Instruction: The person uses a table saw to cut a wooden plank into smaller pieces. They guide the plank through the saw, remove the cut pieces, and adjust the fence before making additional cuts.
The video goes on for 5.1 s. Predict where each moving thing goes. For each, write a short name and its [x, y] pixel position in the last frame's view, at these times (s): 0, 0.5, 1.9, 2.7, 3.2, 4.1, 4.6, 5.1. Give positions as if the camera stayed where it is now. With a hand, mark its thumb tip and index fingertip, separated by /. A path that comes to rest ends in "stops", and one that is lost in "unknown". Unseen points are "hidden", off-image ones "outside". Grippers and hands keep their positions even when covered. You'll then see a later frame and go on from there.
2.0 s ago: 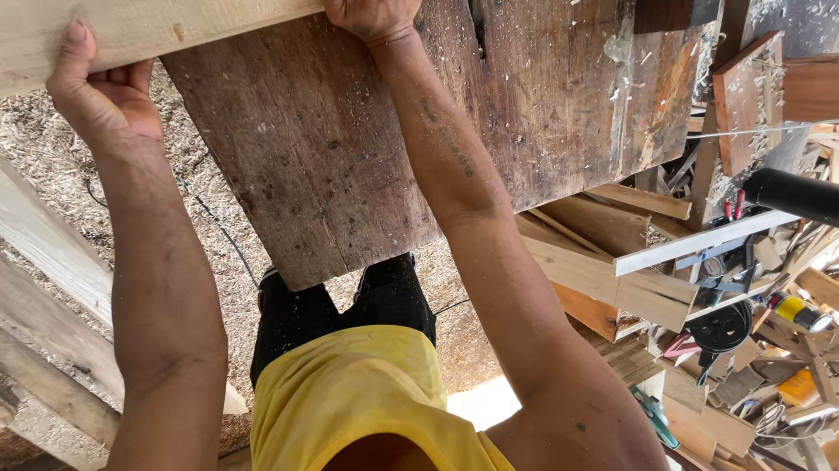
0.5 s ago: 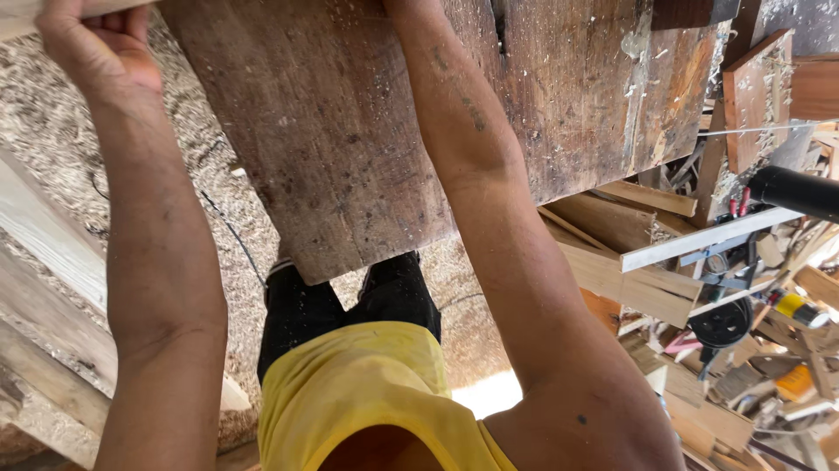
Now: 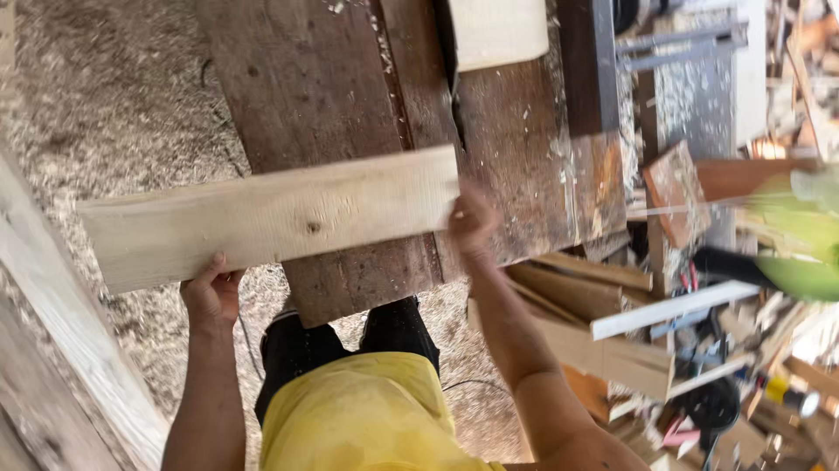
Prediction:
pale wooden plank with a round knot: [273, 217] [266, 242] [248, 245] [256, 227] [297, 229] [437, 366] [522, 383] [540, 379]
short pale wooden offcut: [499, 29] [479, 56] [554, 260] hidden hidden hidden hidden hidden
left hand: [214, 252]/[200, 234] [212, 265]/[189, 258] [229, 263]/[169, 245] [265, 253]/[199, 239] [222, 212]/[135, 187] [475, 401]/[482, 363] [545, 409]/[558, 410] [597, 368]/[628, 368]
right hand: [450, 179]/[464, 151] [484, 60]/[498, 10] [550, 266]/[538, 266] [437, 326]/[444, 299] [420, 345]/[444, 319] [480, 434]/[469, 431] [395, 464]/[384, 457] [448, 452]/[439, 444]

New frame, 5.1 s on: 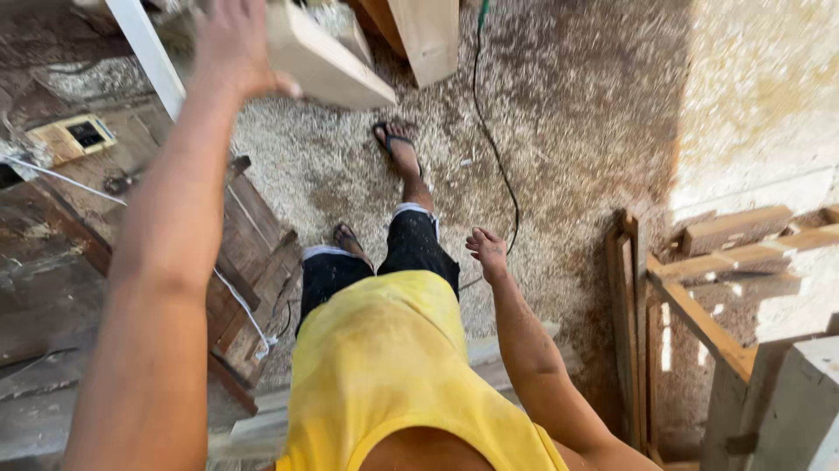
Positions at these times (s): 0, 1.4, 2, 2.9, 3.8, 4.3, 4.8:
pale wooden plank with pencil lines: [325, 59] [223, 427] [191, 425] [117, 435] [112, 431] [105, 434] [116, 433]
left hand: [282, 80]/[259, 16] [300, 437]/[327, 434] [277, 417]/[290, 402] [215, 429]/[230, 413] [217, 425]/[240, 411] [205, 430]/[220, 413] [202, 432]/[211, 417]
right hand: [473, 226]/[471, 224] [223, 317]/[244, 294] [158, 266]/[122, 251] [105, 302]/[78, 307] [92, 298]/[71, 312] [77, 305]/[57, 321] [71, 306]/[51, 318]

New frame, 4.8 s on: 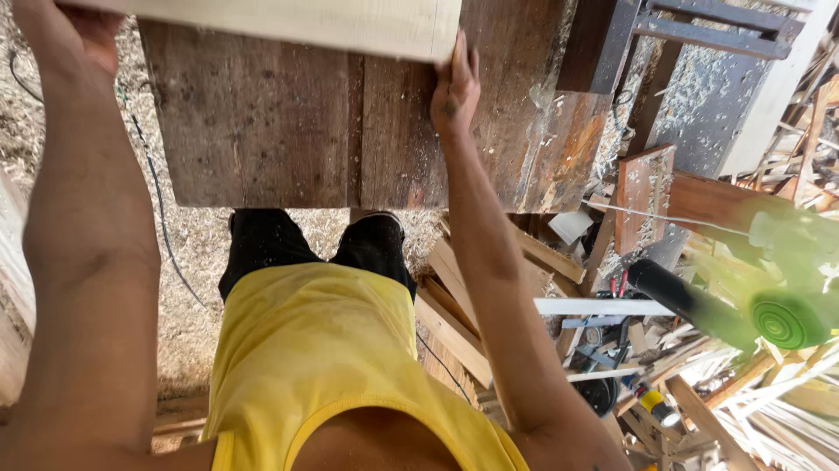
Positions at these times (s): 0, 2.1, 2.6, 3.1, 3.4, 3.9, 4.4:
pale wooden plank with pencil lines: [256, 21] [255, 10] [270, 3] outside [242, 12] [247, 25] [256, 21]
right hand: [455, 46]/[459, 9] [461, 53]/[466, 4] [455, 21]/outside [456, 16]/outside [452, 63]/[461, 29] [456, 82]/[459, 43] [451, 62]/[462, 29]

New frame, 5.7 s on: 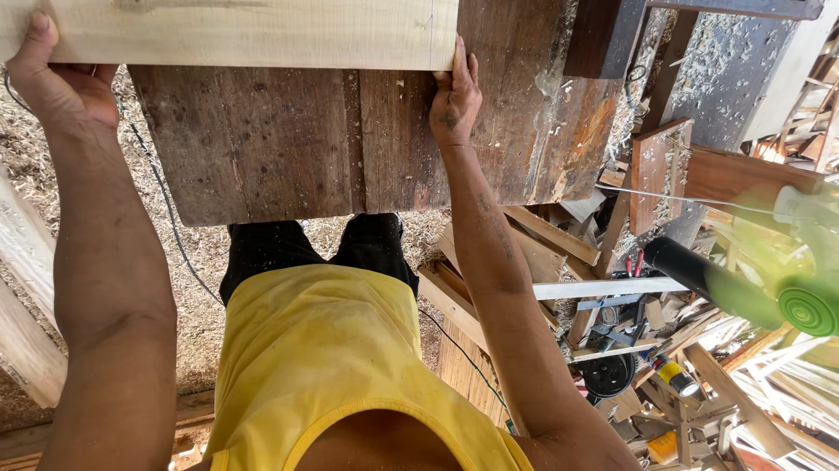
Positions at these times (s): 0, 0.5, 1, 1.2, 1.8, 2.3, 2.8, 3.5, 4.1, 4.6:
pale wooden plank with pencil lines: [236, 31] [242, 17] [237, 7] [229, 23] [236, 35] [240, 23] [243, 15] outside [235, 17] [234, 20]
left hand: [52, 25]/[36, 15] outside outside [51, 19]/[35, 3] [54, 32]/[36, 18] [41, 13]/[38, 10] outside outside [54, 10]/[26, 3] [57, 22]/[43, 8]
right hand: [452, 61]/[455, 23] [453, 36]/[454, 1] [454, 17]/outside [454, 57]/[459, 18] [456, 72]/[455, 33] [452, 52]/[457, 15] [454, 42]/[454, 4] [456, 19]/outside [459, 51]/[461, 5] [457, 58]/[461, 17]

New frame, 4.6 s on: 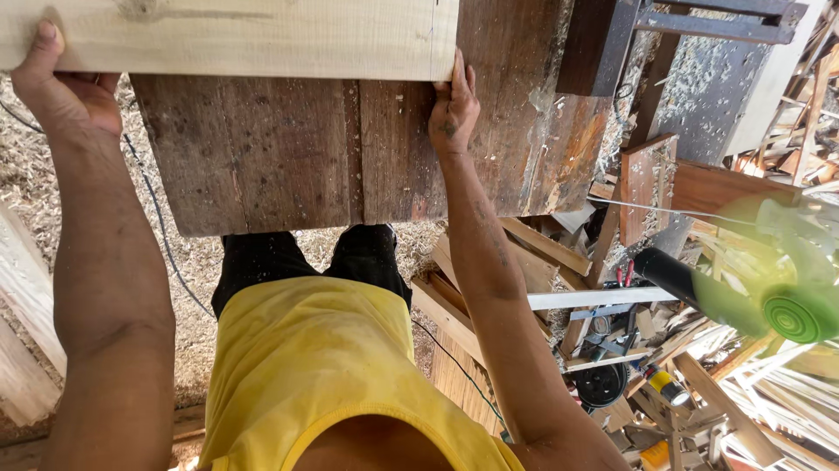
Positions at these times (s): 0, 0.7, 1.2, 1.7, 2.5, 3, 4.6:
pale wooden plank with pencil lines: [236, 37] [245, 16] [243, 4] [234, 1] stops
left hand: [59, 36]/[44, 22] [46, 1]/[43, 3] outside outside outside outside outside
right hand: [452, 75]/[456, 38] [455, 46]/[458, 9] [454, 27]/outside [454, 23]/outside [452, 14]/outside [462, 24]/outside [459, 29]/outside

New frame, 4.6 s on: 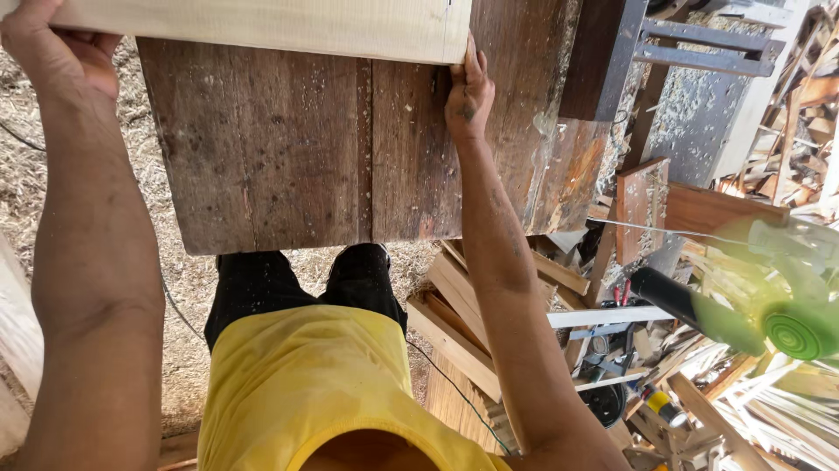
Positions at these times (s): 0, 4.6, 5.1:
pale wooden plank with pencil lines: [252, 24] [272, 17] [427, 18]
right hand: [465, 56]/[465, 23] [465, 40]/[462, 20] [470, 8]/outside

